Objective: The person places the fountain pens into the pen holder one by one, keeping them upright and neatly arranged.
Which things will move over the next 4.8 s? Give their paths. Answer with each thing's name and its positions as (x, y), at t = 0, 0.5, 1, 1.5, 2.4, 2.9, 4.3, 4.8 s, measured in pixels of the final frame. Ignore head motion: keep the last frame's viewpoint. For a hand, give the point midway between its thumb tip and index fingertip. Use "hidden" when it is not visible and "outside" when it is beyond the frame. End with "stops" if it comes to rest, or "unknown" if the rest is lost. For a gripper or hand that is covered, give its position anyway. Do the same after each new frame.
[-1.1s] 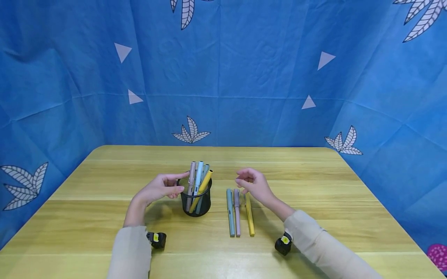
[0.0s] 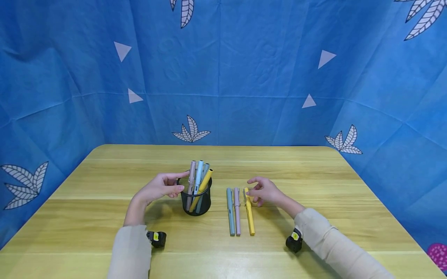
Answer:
yellow fountain pen: (249, 212) (249, 212) (249, 212) (249, 212) (254, 208) (256, 205) (249, 189) (247, 184)
right hand: (248, 188) (247, 189) (246, 192) (245, 194) (250, 191) (251, 187) (250, 172) (250, 165)

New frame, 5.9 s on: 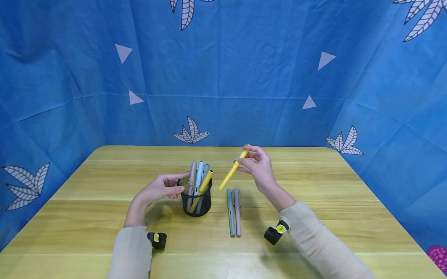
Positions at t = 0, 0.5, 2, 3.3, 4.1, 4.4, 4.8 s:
yellow fountain pen: (234, 170) (225, 165) (205, 175) (195, 185) stops
right hand: (242, 154) (233, 152) (209, 163) (204, 173) (210, 171) (216, 171) (224, 173)

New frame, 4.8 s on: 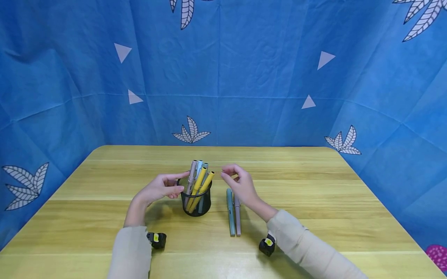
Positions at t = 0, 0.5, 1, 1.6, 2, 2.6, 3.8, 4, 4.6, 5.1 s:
right hand: (223, 172) (232, 178) (238, 183) (242, 186) (239, 190) (236, 191) (237, 195) (238, 196) stops

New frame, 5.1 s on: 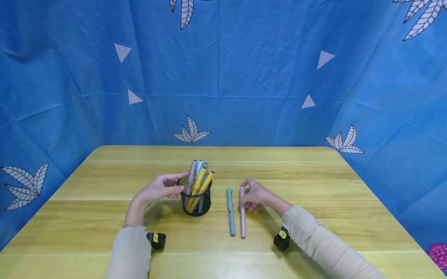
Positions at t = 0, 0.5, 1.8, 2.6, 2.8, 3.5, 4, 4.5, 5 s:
pale pink fountain pen: (243, 212) (243, 211) (237, 193) (233, 183) (231, 179) (228, 171) (220, 170) (214, 169) (210, 173)
right hand: (241, 195) (240, 191) (238, 174) (239, 164) (238, 162) (238, 155) (232, 153) (225, 152) (218, 159)

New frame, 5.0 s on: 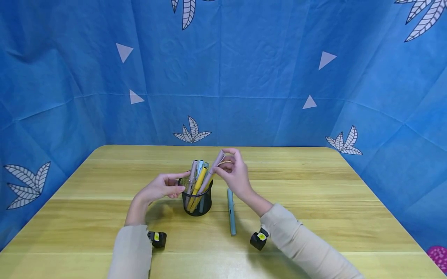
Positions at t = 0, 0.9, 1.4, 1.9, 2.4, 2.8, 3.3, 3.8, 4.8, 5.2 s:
pale pink fountain pen: (211, 173) (207, 182) (205, 185) (202, 192) stops
right hand: (219, 159) (213, 168) (211, 170) (208, 175) (211, 175) (216, 173) (222, 175) (229, 179) (233, 188) (231, 190)

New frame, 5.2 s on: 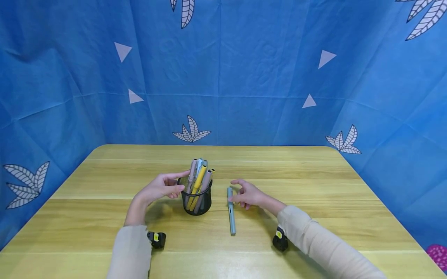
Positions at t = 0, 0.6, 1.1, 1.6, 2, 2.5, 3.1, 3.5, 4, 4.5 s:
pale teal fountain pen: (231, 211) (231, 211) (231, 213) (235, 213) (237, 214) (238, 214) (233, 211) (235, 202) (235, 194) (234, 184)
right hand: (231, 190) (229, 191) (229, 193) (230, 196) (232, 197) (234, 194) (232, 189) (233, 180) (235, 172) (237, 164)

